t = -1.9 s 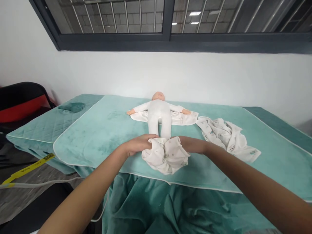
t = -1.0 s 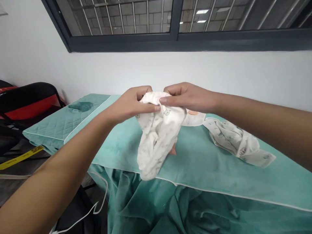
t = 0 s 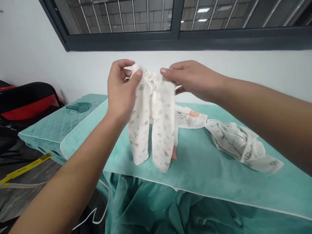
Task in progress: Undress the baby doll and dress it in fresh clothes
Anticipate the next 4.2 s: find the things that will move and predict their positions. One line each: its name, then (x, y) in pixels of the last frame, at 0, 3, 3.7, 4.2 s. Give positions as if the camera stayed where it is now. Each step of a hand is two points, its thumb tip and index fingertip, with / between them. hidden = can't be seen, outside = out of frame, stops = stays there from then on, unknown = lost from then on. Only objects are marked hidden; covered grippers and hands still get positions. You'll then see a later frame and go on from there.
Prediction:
white baby pants with small animal print: (154, 117) (142, 134) (168, 146) (175, 134)
cream-white baby shirt: (188, 120) (182, 121) (175, 123) (179, 116)
left hand: (143, 73)/(138, 66) (100, 131)/(100, 130) (166, 123)/(168, 123) (189, 118)/(185, 118)
right hand: (158, 72)/(166, 84) (173, 111)/(178, 112) (172, 131)/(172, 135) (186, 126)/(179, 123)

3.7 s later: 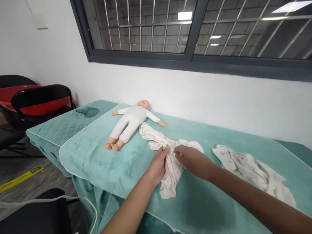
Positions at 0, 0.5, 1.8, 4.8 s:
white baby pants with small animal print: (170, 174) (181, 164) (165, 204) hidden
cream-white baby shirt: (180, 145) (186, 140) (168, 182) hidden
white baby shirt with teal print: (236, 164) (236, 164) (236, 164) (252, 165)
left hand: (171, 146)/(173, 145) (198, 148)/(194, 146) (157, 199)/(149, 177) unknown
right hand: (177, 156)/(176, 159) (194, 156)/(185, 148) (199, 149)/(196, 148) (268, 186)/(262, 179)

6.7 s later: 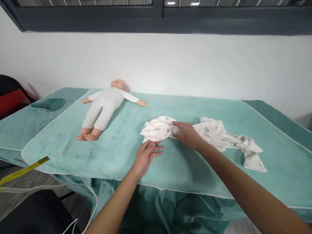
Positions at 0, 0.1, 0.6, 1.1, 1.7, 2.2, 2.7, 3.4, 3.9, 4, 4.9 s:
white baby shirt with teal print: (159, 129) (157, 130) (190, 151) (178, 166) (157, 224) (146, 196) (159, 165) (158, 122) stops
left hand: (156, 145)/(158, 140) (158, 153)/(157, 144) (168, 145)/(175, 133) (143, 132)/(154, 122) (135, 224)/(164, 209) (114, 196)/(138, 180) (88, 154)/(107, 137) (134, 105)/(135, 105) (149, 111)/(150, 107) (149, 110)/(150, 103) (155, 122)/(155, 116)
right hand: (174, 134)/(173, 126) (172, 133)/(172, 130) (183, 143)/(185, 141) (194, 129)/(187, 129) (171, 218)/(174, 221) (165, 172)/(159, 167) (220, 139)/(207, 134) (176, 107)/(177, 106) (162, 111)/(164, 109) (163, 111)/(166, 105) (157, 116)/(155, 112)

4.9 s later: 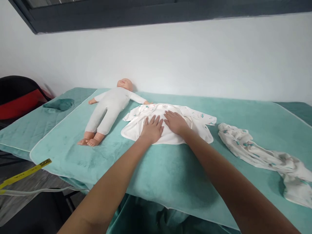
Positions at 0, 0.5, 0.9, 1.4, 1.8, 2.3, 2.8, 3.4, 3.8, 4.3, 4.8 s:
left hand: (163, 128)/(163, 121) (161, 130)/(161, 122) (156, 120)/(153, 113) (154, 116)/(153, 112) stops
right hand: (166, 121)/(164, 116) (164, 127)/(166, 119) (165, 122)/(169, 115) (169, 117)/(169, 113) (211, 116)/(218, 117) (218, 107)/(218, 109) (218, 105)/(218, 103) (209, 109)/(212, 110) (214, 105)/(216, 107) (199, 111)/(197, 106) (198, 113)/(199, 110)

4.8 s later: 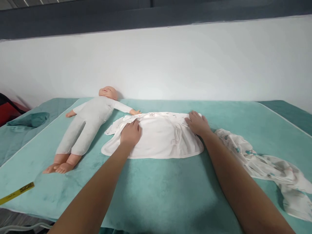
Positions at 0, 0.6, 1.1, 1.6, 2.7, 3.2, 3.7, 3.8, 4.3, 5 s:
white baby shirt with teal print: (155, 136) (154, 135) (153, 134) (153, 136) (149, 138) (148, 140) (148, 141) (147, 140) (152, 138) (151, 139)
left hand: (138, 127)/(139, 123) (141, 127)/(141, 121) (141, 124)/(140, 115) (144, 130)/(142, 121) (121, 159)/(125, 155) (118, 162)/(123, 157) (116, 158)/(121, 155) (111, 153)/(115, 149) (109, 137)/(112, 131) (105, 139)/(106, 130)
right hand: (187, 119)/(187, 115) (166, 125)/(166, 117) (158, 130)/(162, 122) (157, 133)/(161, 124) (181, 155)/(176, 154) (184, 155)/(180, 157) (167, 153)/(162, 145) (153, 147)/(153, 137) (134, 138)/(135, 130) (134, 135)/(136, 125)

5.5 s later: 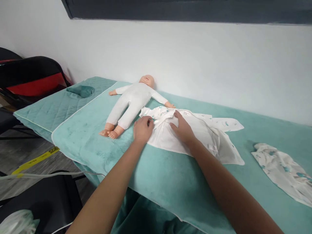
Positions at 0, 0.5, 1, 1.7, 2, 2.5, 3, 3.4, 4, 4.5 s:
white baby shirt with teal print: (186, 133) (185, 133) (186, 133) (191, 133) (192, 133) (193, 133) (193, 133) (192, 133) (191, 133) (190, 132)
left hand: (151, 122)/(151, 120) (157, 124)/(155, 121) (153, 121)/(153, 123) (161, 129)/(161, 124) (166, 136)/(166, 128) (170, 146)/(176, 143) (167, 139)/(173, 137) (150, 128)/(155, 125) (144, 128)/(146, 124) (160, 116)/(158, 121)
right hand: (171, 125)/(175, 111) (166, 118)/(165, 108) (169, 115)/(166, 112) (176, 111)/(171, 110) (179, 110)/(175, 108) (184, 110)/(179, 110) (183, 113)/(180, 112) (178, 113)/(176, 110) (174, 113)/(175, 109) (174, 112)/(174, 109)

